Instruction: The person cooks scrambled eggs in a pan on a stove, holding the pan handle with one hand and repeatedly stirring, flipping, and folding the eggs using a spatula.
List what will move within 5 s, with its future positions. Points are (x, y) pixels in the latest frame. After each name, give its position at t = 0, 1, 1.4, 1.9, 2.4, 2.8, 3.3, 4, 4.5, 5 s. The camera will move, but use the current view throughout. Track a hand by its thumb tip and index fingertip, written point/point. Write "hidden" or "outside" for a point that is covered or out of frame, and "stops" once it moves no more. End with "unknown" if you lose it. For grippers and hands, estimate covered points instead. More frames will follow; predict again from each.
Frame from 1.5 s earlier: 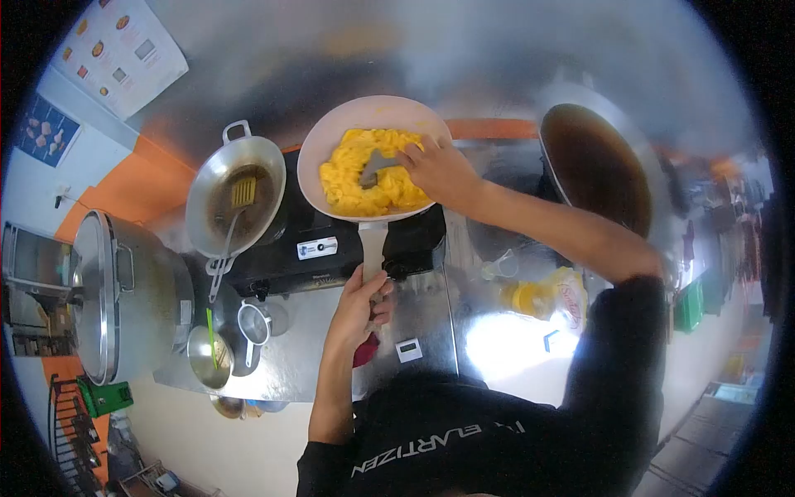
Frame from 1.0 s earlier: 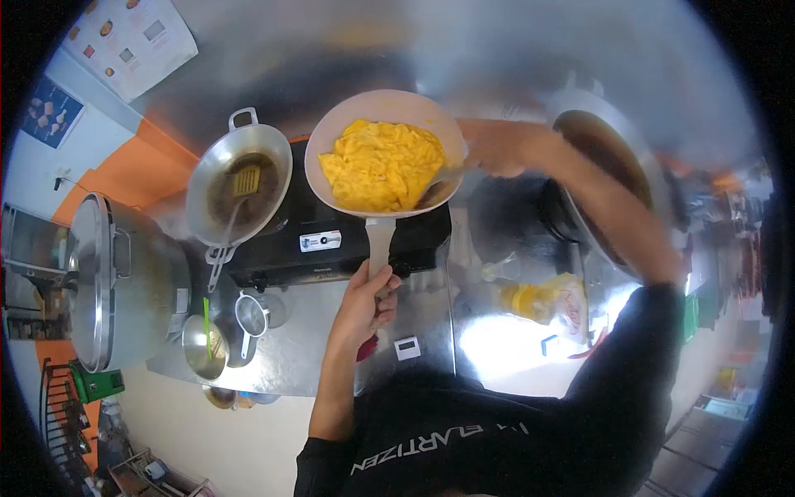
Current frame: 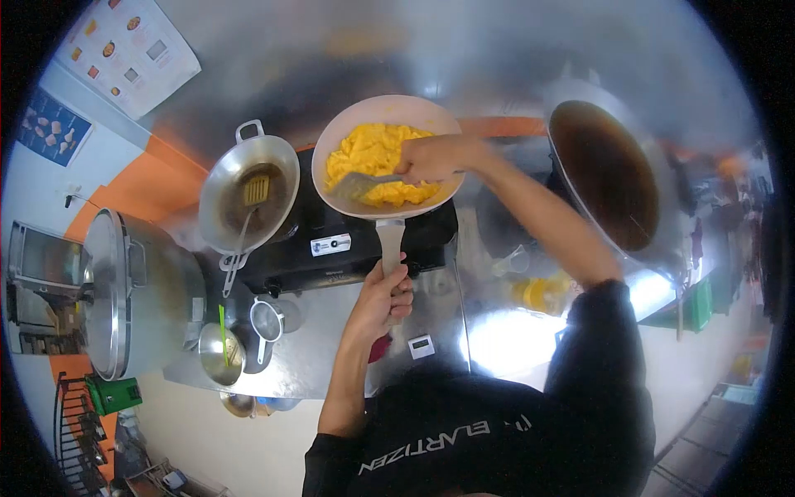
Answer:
pink frying pan with scrambled eggs: (389, 158) (365, 163) (360, 162) (360, 160) (363, 159) (373, 159) (370, 162) (372, 163) (374, 159) (382, 157)
gray slotted spatula: (375, 180) (422, 131) (431, 129) (397, 138) (406, 155) (442, 169) (443, 164) (431, 127) (391, 131) (424, 145)
left hand: (405, 266)/(404, 256) (405, 264)/(408, 261) (404, 258)/(406, 262) (407, 265)/(404, 262) (392, 265)/(392, 266) (389, 265)/(393, 264) (387, 264)/(395, 263) (403, 261)/(404, 266) (396, 269)/(392, 271) (390, 263)/(393, 264)
right hand: (414, 178)/(415, 179) (434, 140)/(439, 135) (436, 129)/(452, 111) (404, 140)/(412, 134) (455, 147)/(430, 140) (472, 183)/(453, 165) (468, 163)/(465, 162) (438, 145)/(442, 138) (399, 129)/(393, 125) (470, 127)/(437, 124)

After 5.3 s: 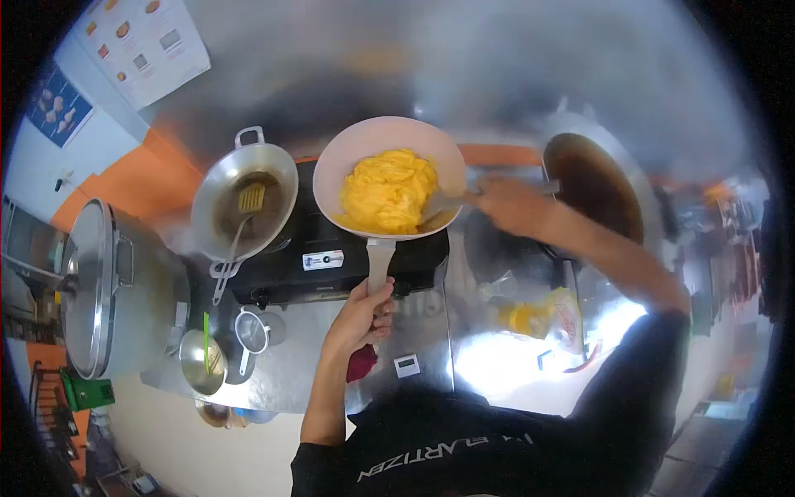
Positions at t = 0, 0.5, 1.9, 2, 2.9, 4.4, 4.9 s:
gray slotted spatula: (457, 200) (441, 149) (376, 197) (377, 186) (365, 182) (466, 189) (384, 185)
left hand: (393, 285)/(392, 285) (393, 286)/(397, 281) (407, 291)/(402, 286) (406, 290)/(402, 284) (413, 294)/(407, 289) (404, 284)/(407, 282) (404, 285)/(407, 284)
right hand: (497, 205)/(468, 191) (477, 151)/(461, 146) (402, 210)/(400, 201) (404, 200)/(403, 191) (389, 193)/(386, 189) (490, 189)/(480, 184) (405, 191)/(406, 178)

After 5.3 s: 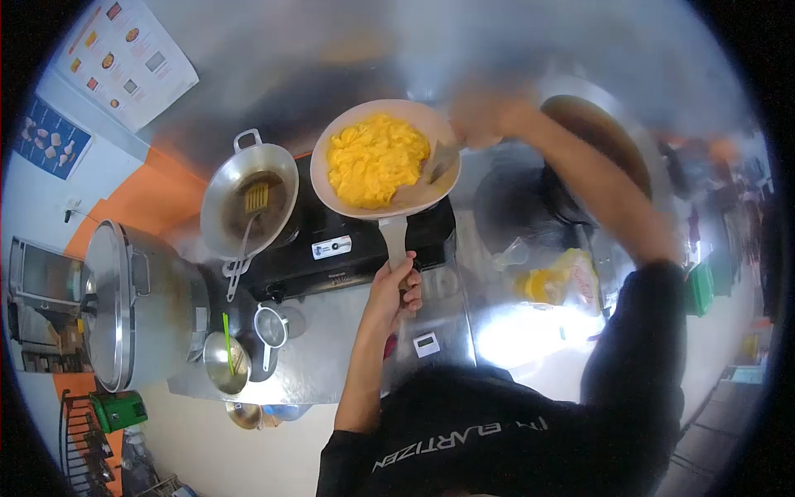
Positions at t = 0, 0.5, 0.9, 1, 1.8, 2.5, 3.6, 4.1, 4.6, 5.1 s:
pink frying pan with scrambled eggs: (385, 159) (378, 160) (366, 170) (364, 172) (353, 166) (348, 163) (370, 158) stops
gray slotted spatula: (448, 150) (408, 119) (375, 175) (377, 178) (350, 195) (399, 130) (411, 115) (376, 130) (418, 115) (362, 138)
left hand: (411, 259)/(414, 256) (413, 256)/(418, 254) (443, 241)/(445, 245) (443, 241)/(445, 246) (422, 245)/(424, 254) (408, 250)/(413, 262) (404, 270)/(405, 267) (400, 280)/(395, 278) (396, 272)/(396, 269) (398, 280)/(394, 279)
right hand: (470, 137)/(466, 133) (439, 98)/(447, 95) (366, 152)/(373, 148) (361, 161)/(367, 156) (346, 179)/(357, 164) (429, 151)/(425, 140) (447, 118)/(450, 117) (391, 131)/(389, 129) (455, 127)/(446, 124) (404, 137)/(396, 134)

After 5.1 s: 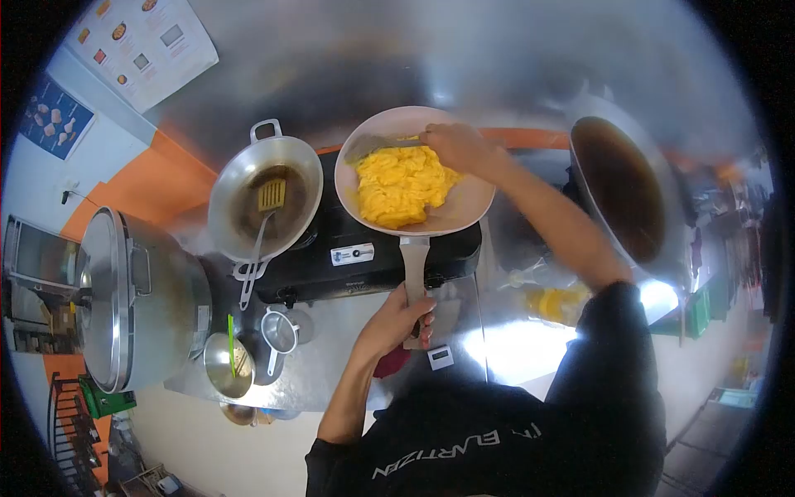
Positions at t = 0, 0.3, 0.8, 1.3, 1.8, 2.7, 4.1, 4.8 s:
gray slotted spatula: (395, 142) (413, 171) (423, 115) (405, 164) (459, 122) (475, 180) (467, 153) (451, 174)
right hand: (439, 146)/(431, 141) (454, 150)/(429, 153) (460, 128)/(459, 119) (430, 139)/(413, 146) (478, 128)/(475, 119) (537, 185)/(502, 171) (474, 146)/(489, 149) (507, 196)/(482, 175)

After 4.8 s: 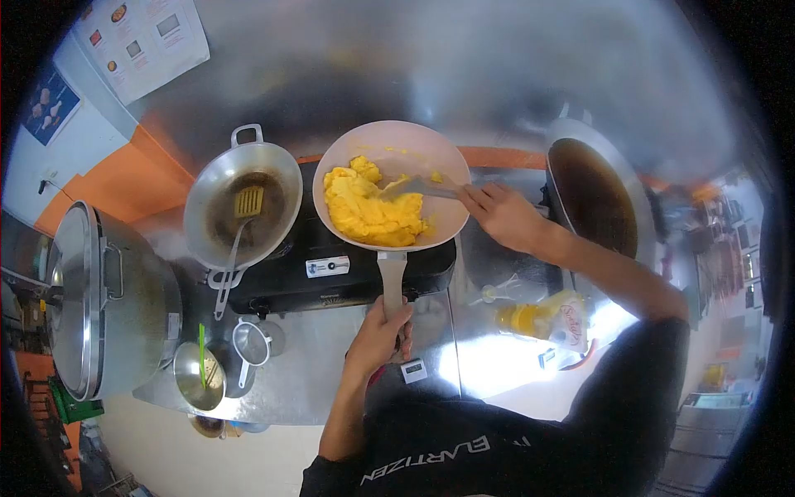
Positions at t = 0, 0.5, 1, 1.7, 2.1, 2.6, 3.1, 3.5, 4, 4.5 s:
gray slotted spatula: (434, 190) (419, 153) (397, 168) (428, 183) (444, 190) (426, 142) (399, 175) (457, 203) (443, 170) (419, 170)
left hand: (411, 309)/(406, 305) (407, 310)/(401, 311) (399, 307)/(394, 307) (396, 308)/(393, 305) (399, 308)/(394, 305) (395, 308)/(390, 308) (394, 305)/(389, 303) (391, 305)/(388, 303) (393, 309)/(391, 304) (396, 313)/(390, 305)
right hand: (487, 214)/(464, 193) (451, 161)/(440, 154) (434, 158)/(405, 157) (481, 184)/(446, 173) (490, 195)/(466, 192) (449, 146)/(454, 140) (430, 159)/(420, 156) (520, 194)/(484, 189) (494, 168)/(466, 158) (453, 173)/(446, 161)

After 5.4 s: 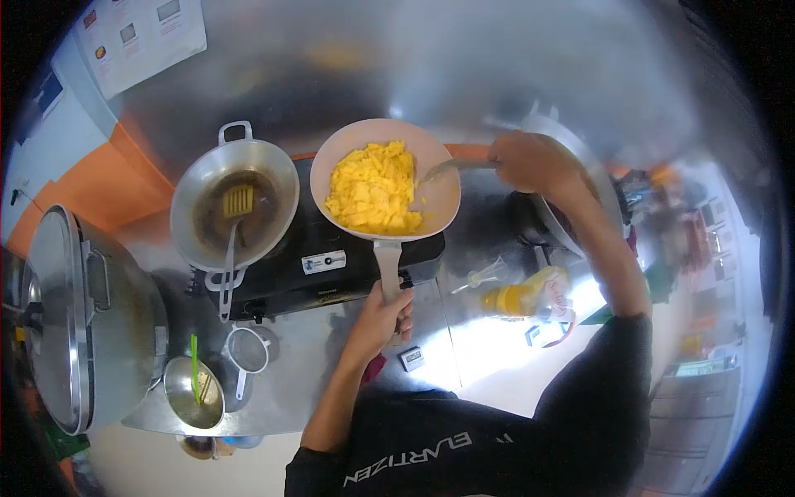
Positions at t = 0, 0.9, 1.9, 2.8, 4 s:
pink frying pan with scrambled eggs: (385, 179) (395, 175) (404, 175) (400, 176) (396, 176)
gray slotted spatula: (463, 163) (427, 172) (483, 181) (417, 200) (375, 158)
left hand: (412, 293)/(405, 285) (387, 289)/(383, 283) (395, 291)/(387, 280) (400, 288)/(398, 277) (409, 292)/(399, 280)
right hand: (506, 162)/(485, 152) (476, 169)/(451, 163) (518, 181)/(502, 176) (456, 209)/(454, 208) (418, 165)/(404, 159)

